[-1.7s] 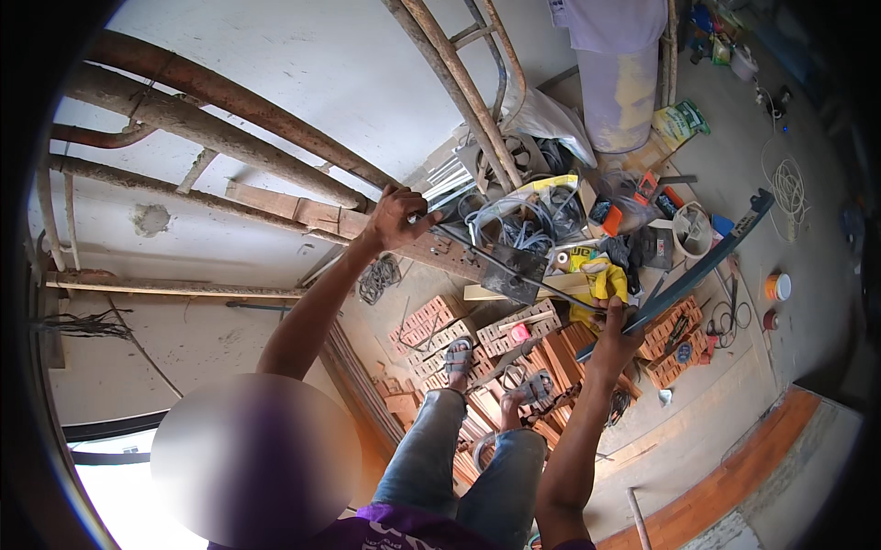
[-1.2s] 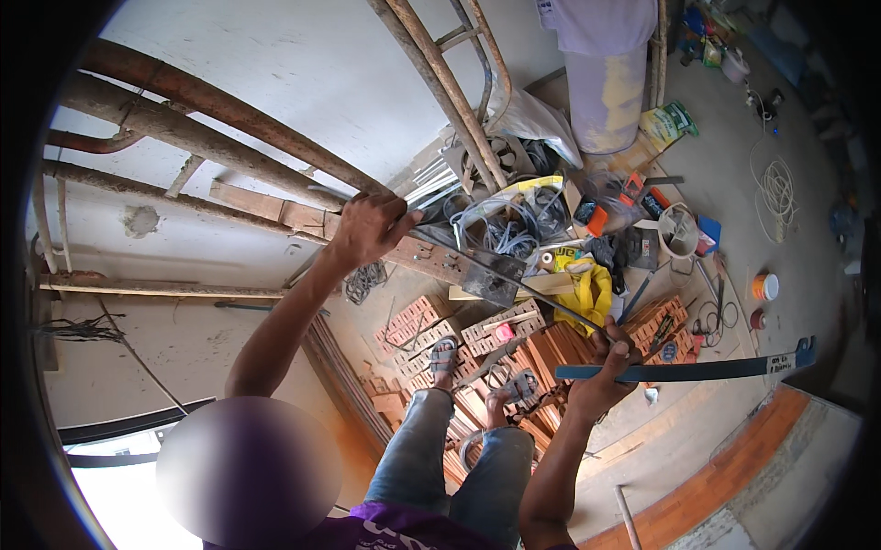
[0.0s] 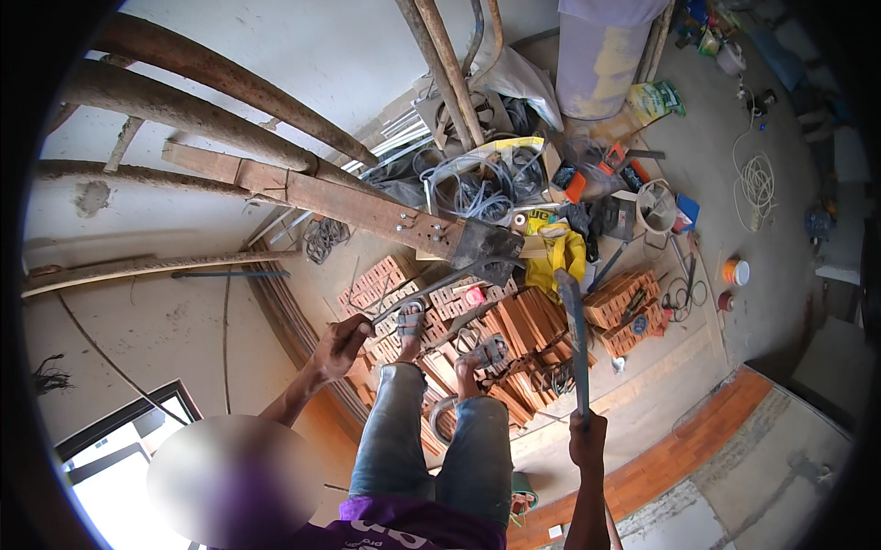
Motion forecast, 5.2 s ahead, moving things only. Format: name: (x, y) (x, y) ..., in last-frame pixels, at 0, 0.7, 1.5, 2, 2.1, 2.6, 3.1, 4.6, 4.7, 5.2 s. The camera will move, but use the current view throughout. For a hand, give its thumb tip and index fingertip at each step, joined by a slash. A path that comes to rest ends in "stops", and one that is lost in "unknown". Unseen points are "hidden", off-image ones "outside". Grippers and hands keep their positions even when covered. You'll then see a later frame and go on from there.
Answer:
thin bent steel rod: (392, 308) (392, 301) (387, 279) (381, 262) (385, 257) (389, 260) (390, 263) (396, 202) (396, 194) (387, 231)
blue rebar bending wrench: (580, 344) (582, 342) (578, 324) (595, 335) (612, 334) (559, 326) (486, 338) (483, 369) (512, 375) (571, 368)
left hand: (368, 323)/(371, 334) (375, 313)/(375, 320) (363, 284)/(363, 279) (359, 264)/(354, 269) (362, 260)/(359, 264) (368, 263)/(363, 268) (368, 266)/(362, 272) (381, 197)/(362, 199) (384, 187)/(363, 188) (366, 229)/(355, 222)
right hand: (572, 415)/(571, 424) (574, 412)/(568, 429) (588, 401)/(580, 416) (595, 414)/(588, 421) (612, 403)/(604, 413) (574, 401)/(558, 413) (456, 400)/(443, 405) (427, 425)/(399, 401) (465, 420)/(444, 403) (544, 427)/(516, 425)

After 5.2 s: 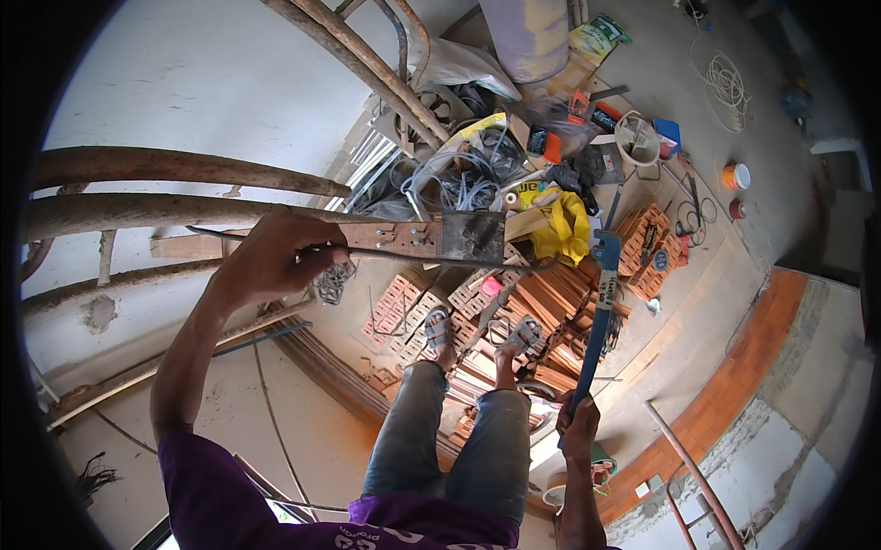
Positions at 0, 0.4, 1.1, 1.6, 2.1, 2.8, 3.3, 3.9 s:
thin bent steel rod: (365, 252) (509, 210) (386, 204) stops
blue rebar bending wrench: (600, 327) (617, 328) (639, 340) (587, 318) (544, 319) (538, 313) (519, 318) (523, 319)
left hand: (343, 256)/(333, 254) (475, 223)/(471, 203) (369, 196)/(364, 193) (364, 206)/(360, 201) (365, 211)/(362, 204) (372, 203)/(368, 199) stops
right hand: (590, 395)/(563, 401) (600, 390)/(571, 398) (621, 405)/(599, 409) (605, 384)/(597, 400) (557, 390)/(549, 398) (551, 385)/(548, 392) (512, 394)/(506, 389) (521, 393)/(520, 368)

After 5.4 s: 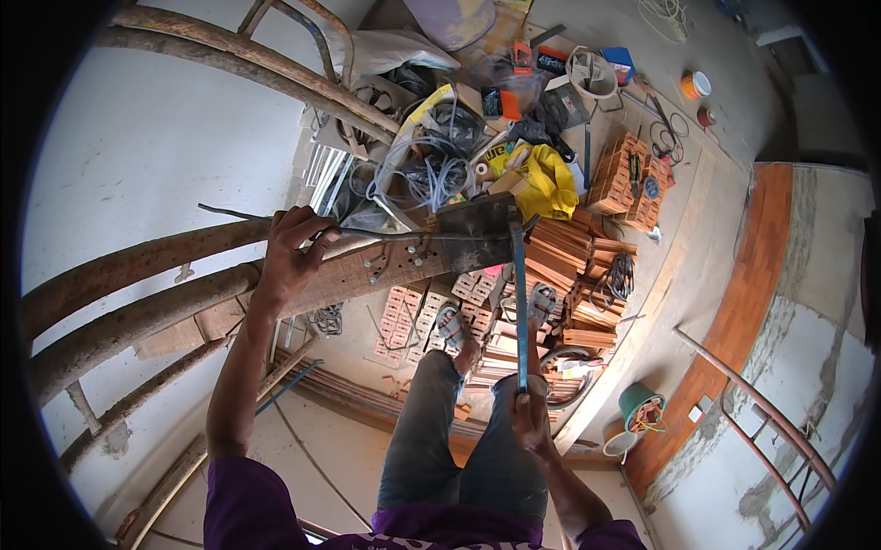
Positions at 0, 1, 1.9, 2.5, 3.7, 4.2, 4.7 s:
thin bent steel rod: (355, 231) (351, 231) (352, 234) (350, 234) (328, 233) (332, 236) (338, 229)
blue rebar bending wrench: (522, 309) (493, 313) (493, 316) (477, 317) (526, 301) (529, 301) (510, 309)
left hand: (338, 232)/(334, 225) (332, 229)/(329, 224) (336, 236)/(332, 230) (332, 234)/(331, 231) (303, 235)/(304, 222) (311, 237)/(308, 227) (312, 227)/(310, 222)
right hand: (526, 392)/(515, 405) (479, 392)/(466, 403) (483, 393)/(468, 405) (452, 390)/(437, 405) (556, 378)/(547, 396) (560, 378)/(552, 396) (514, 396)/(508, 395)

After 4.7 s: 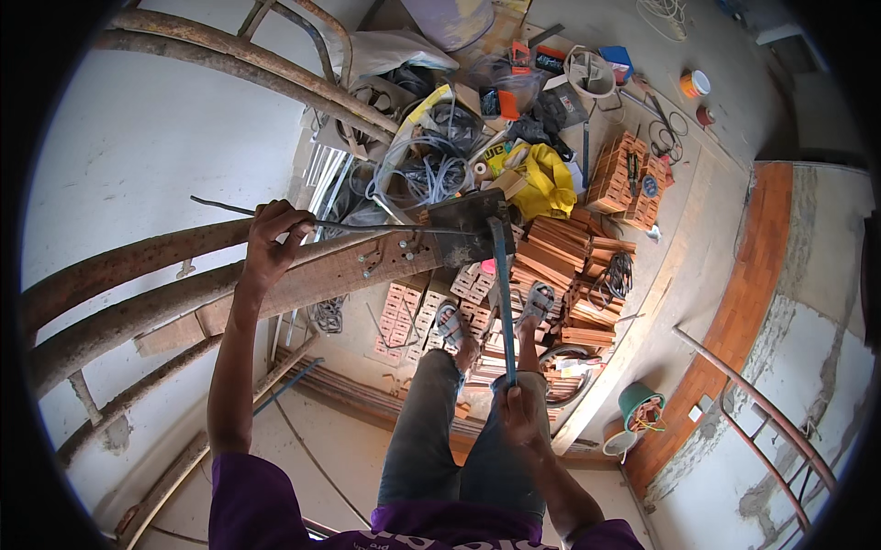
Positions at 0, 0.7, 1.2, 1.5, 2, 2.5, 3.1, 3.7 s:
blue rebar bending wrench: (507, 305) (512, 318) (496, 317) (506, 309) (501, 312) (492, 309) (490, 315) (493, 306)
right hand: (510, 391)/(504, 392) (525, 395)/(505, 412) (493, 402)/(475, 415) (516, 390)/(500, 411) (498, 398)/(484, 412) (491, 395)/(476, 409) (473, 399)/(457, 411) (494, 392)/(477, 405)

